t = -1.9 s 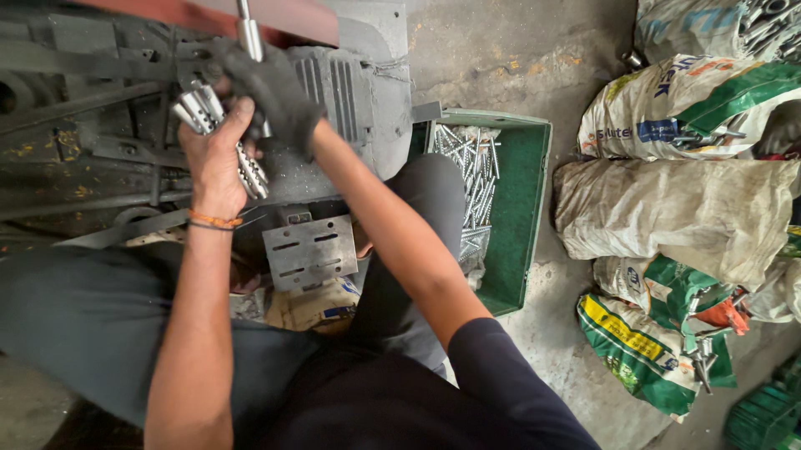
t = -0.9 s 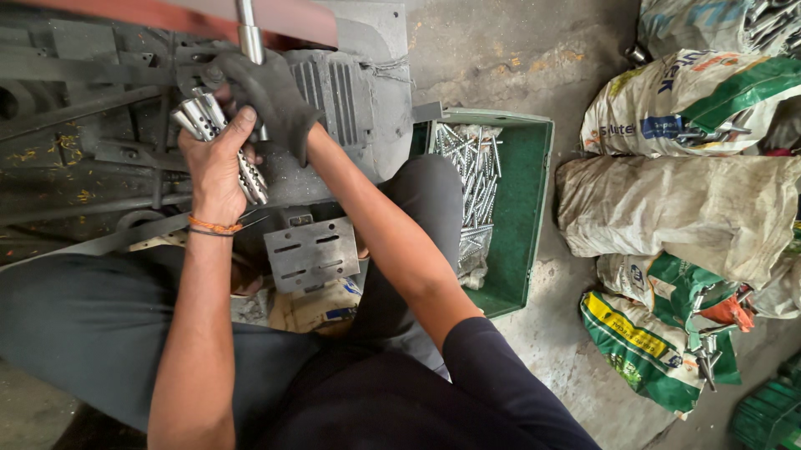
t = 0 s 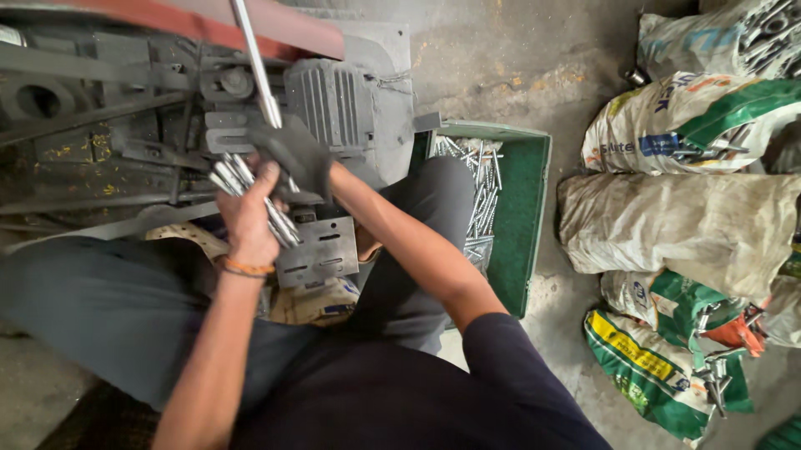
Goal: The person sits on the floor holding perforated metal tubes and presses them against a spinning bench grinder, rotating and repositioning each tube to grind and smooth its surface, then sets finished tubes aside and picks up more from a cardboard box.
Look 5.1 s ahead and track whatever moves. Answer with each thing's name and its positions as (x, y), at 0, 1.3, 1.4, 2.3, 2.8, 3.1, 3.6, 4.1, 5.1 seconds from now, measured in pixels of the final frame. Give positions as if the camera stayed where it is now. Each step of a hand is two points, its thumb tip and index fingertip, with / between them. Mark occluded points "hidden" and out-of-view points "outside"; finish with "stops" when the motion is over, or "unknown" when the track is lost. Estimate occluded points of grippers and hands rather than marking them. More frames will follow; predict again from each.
bundle of perforated metal tubes: (255, 200) (274, 250) (281, 239) (322, 202) (276, 172) (271, 181) (267, 193) (270, 191) (255, 180)
pointed steel rod with handle: (270, 110) (324, 278) (333, 276) (461, 328) (388, 297) (384, 292) (333, 218) (289, 147) (272, 127)
perforated metal tube: (252, 45) (292, 216) (305, 211) hidden hidden hidden hidden hidden hidden
perforated metal tube: hidden hidden hidden hidden hidden (278, 182) (298, 151) (265, 83) (255, 64)
left hand: (273, 165)/(259, 158) (310, 224)/(297, 212) (317, 216)/(304, 206) (302, 154)/(312, 167) (227, 120)/(247, 145) (225, 130)/(245, 147) (279, 142)/(278, 160) (277, 154)/(285, 160) (267, 146)/(271, 142)
right hand: (254, 149)/(259, 149) (325, 326)/(330, 324) (330, 322)/(336, 323) (475, 281)/(476, 307) (400, 333)/(389, 318) (398, 327)/(387, 313) (315, 247)/(317, 244) (266, 163)/(270, 164) (243, 146)/(255, 136)

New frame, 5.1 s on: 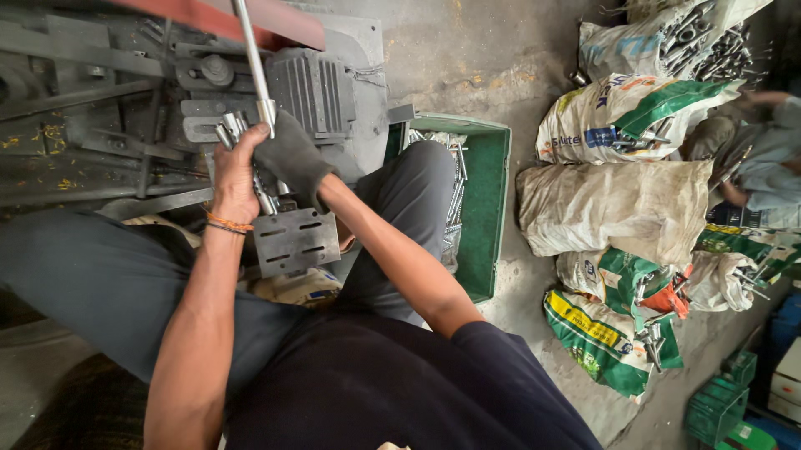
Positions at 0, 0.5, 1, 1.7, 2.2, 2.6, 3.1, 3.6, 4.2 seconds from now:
bundle of perforated metal tubes: (248, 162) (242, 160) (238, 156) (235, 144) (237, 130) (233, 114) (225, 92) (214, 87) (210, 90)
pointed steel rod with handle: (267, 110) (258, 106) (255, 101) (254, 89) (257, 76) (252, 57) (244, 40) (242, 32) (242, 26)
perforated metal tube: (252, 48) (242, 44) (244, 50) (244, 45) (251, 40) (245, 31) (238, 18) (237, 8) (237, 1)
left hand: (261, 129)/(262, 126) (248, 121)/(257, 121) (246, 114)/(253, 116) (244, 101)/(252, 102) (247, 86)/(254, 89) (242, 67)/(237, 70) (240, 45)/(244, 52) (232, 42)/(226, 66) (226, 40)/(210, 65)
right hand: (240, 127)/(249, 119) (234, 122)/(246, 121) (229, 115)/(239, 117) (232, 111)/(237, 115) (232, 94)/(238, 102) (225, 74)/(232, 74) (221, 61)/(227, 64) (224, 60)/(232, 67) (220, 49)/(236, 68)

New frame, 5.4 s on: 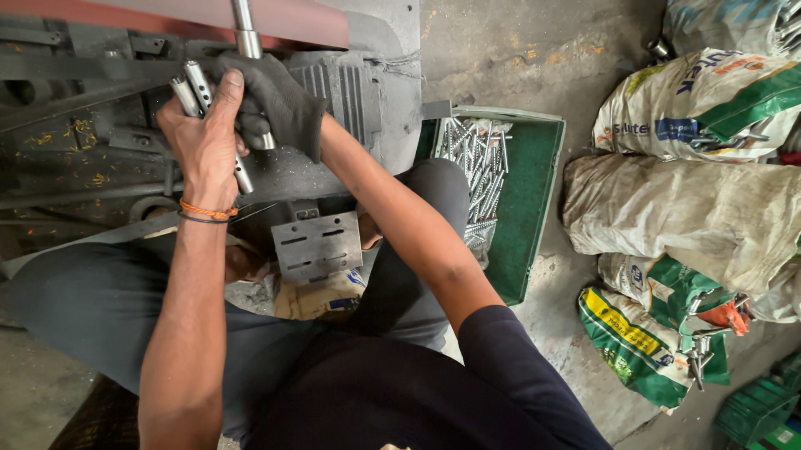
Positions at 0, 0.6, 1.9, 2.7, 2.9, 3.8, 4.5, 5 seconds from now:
bundle of perforated metal tubes: (215, 127) (215, 128) (210, 161) (236, 212) (240, 223) (203, 251) (187, 259) (291, 244)
pointed steel rod with handle: (249, 44) (250, 44) (239, 75) (253, 127) (260, 140) (346, 263) (385, 305) (352, 250)
perforated metal tube: (242, 14) (243, 14) (225, 21) (231, 47) (237, 57) (284, 215) (225, 215) (311, 180)
left hand: (234, 77)/(211, 95) (237, 77)/(223, 103) (225, 108)/(221, 121) (243, 165)/(236, 170) (249, 177)/(246, 186) (241, 231)/(257, 214) (153, 200)/(173, 232) (338, 212)/(320, 211)
right hand: (225, 67)/(233, 97) (223, 67)/(226, 94) (214, 115)/(220, 129) (240, 184)/(242, 184) (247, 193)/(254, 202) (347, 301)/(344, 287) (407, 343)/(387, 321) (334, 278)/(333, 275)

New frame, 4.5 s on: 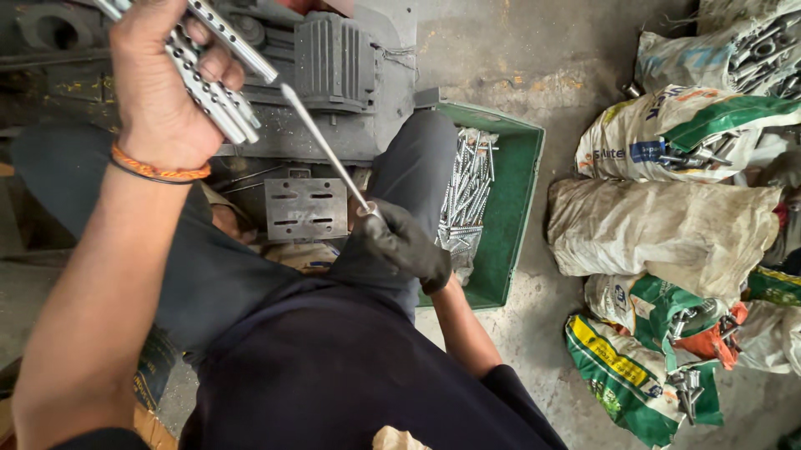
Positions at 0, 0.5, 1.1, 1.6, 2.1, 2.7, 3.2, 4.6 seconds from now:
bundle of perforated metal tubes: (188, 65) (276, 95) (252, 117) (253, 112) (243, 96) (236, 61) (231, 36) (218, 33)
pointed steel rod with handle: (355, 194) (330, 134) (286, 62) (281, 59) (274, 42) (270, 3) outside outside
perforated metal tube: (225, 34) (301, 45) outside outside outside outside outside outside
left hand: outside/(181, 34) (319, 69)/(305, 73) (266, 73)/(265, 92) (270, 74)/(274, 84) (259, 54)/(261, 62) (257, 12)/(259, 34) outside/(250, 17) outside/(230, 21)
right hand: (372, 227)/(357, 218) (311, 155)/(312, 159) (262, 72)/(270, 85) (257, 77)/(268, 86) (250, 66)/(260, 74) (243, 30)/(251, 40) outside/(249, 19) (234, 10)/(231, 13)

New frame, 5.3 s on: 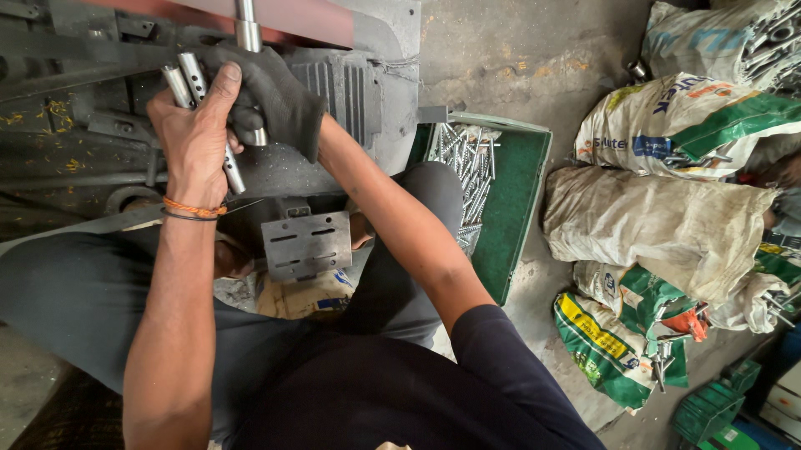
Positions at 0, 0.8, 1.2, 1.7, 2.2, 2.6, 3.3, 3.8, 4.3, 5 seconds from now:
bundle of perforated metal tubes: (206, 121) (213, 173) (239, 228) (241, 226) (229, 236) (223, 250) (250, 189) (260, 187) (269, 194) (259, 194)
pointed steel rod with handle: (248, 36) (243, 84) (339, 178) (488, 344) (384, 327) (382, 305) (325, 192) (280, 142) (287, 146) (279, 144)
perforated metal tube: (244, 10) (232, 28) (342, 117) hidden hidden hidden hidden hidden hidden hidden
perforated metal tube: hidden hidden hidden hidden hidden (256, 232) (294, 112) (259, 60) stops
left hand: (231, 68)/(213, 93) (231, 121)/(225, 137) (221, 172)/(244, 192) (224, 189)/(230, 193) (171, 186)/(193, 203) (203, 201)/(210, 204) (286, 152)/(276, 164) (262, 148)/(278, 143) (282, 164)/(287, 155) (273, 165)/(275, 154)
right hand: (220, 76)/(218, 88) (217, 138)/(219, 130) (314, 198)/(316, 214) (485, 326)/(477, 340) (399, 358)/(384, 344) (385, 335)/(389, 322) (304, 217)/(295, 207) (250, 159)/(258, 152) (264, 175)/(271, 166) (249, 170)/(263, 156)

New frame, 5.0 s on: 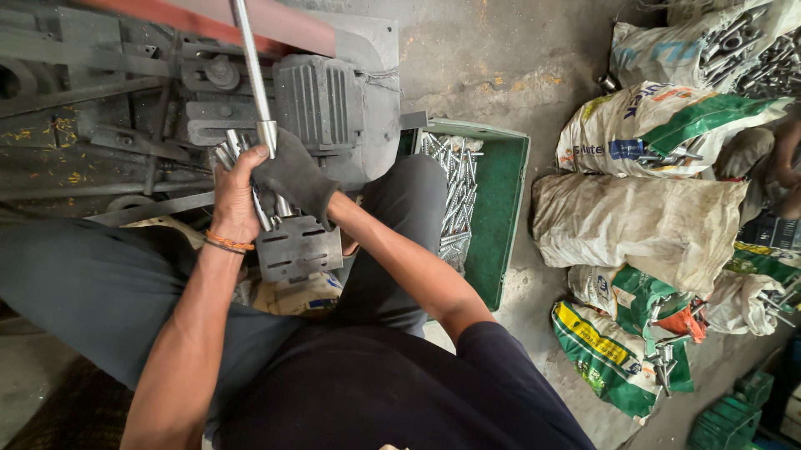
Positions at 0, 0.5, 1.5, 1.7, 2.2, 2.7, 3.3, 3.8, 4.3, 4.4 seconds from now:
bundle of perforated metal tubes: (248, 179) (243, 180) (228, 161) (224, 155) (214, 136) (199, 117) (190, 99) (183, 90) (185, 96) (192, 103)
pointed steel rod with handle: (267, 134) (262, 134) (249, 113) (246, 105) (237, 84) (230, 61) (223, 39) (222, 31) (229, 27) (232, 29)
perforated metal tube: (252, 59) (247, 61) (235, 52) (234, 46) (228, 36) (222, 24) (215, 10) (214, 4) (223, 3) (228, 4)
left hand: (261, 151)/(263, 144) (257, 150)/(258, 142) (240, 128)/(245, 123) (238, 120)/(241, 115) (230, 99)/(231, 97) (219, 74)/(219, 79) (213, 52)/(208, 70) (206, 41)/(202, 61) (215, 53)/(206, 75) (227, 62)/(211, 75)
right hand: (238, 156)/(252, 146) (235, 156)/(248, 146) (221, 136)/(231, 125) (221, 132)/(229, 124) (224, 125)/(225, 118) (215, 101)/(218, 100) (213, 85)/(230, 104) (200, 75)/(221, 79) (204, 60)/(215, 84) (208, 58)/(197, 69)

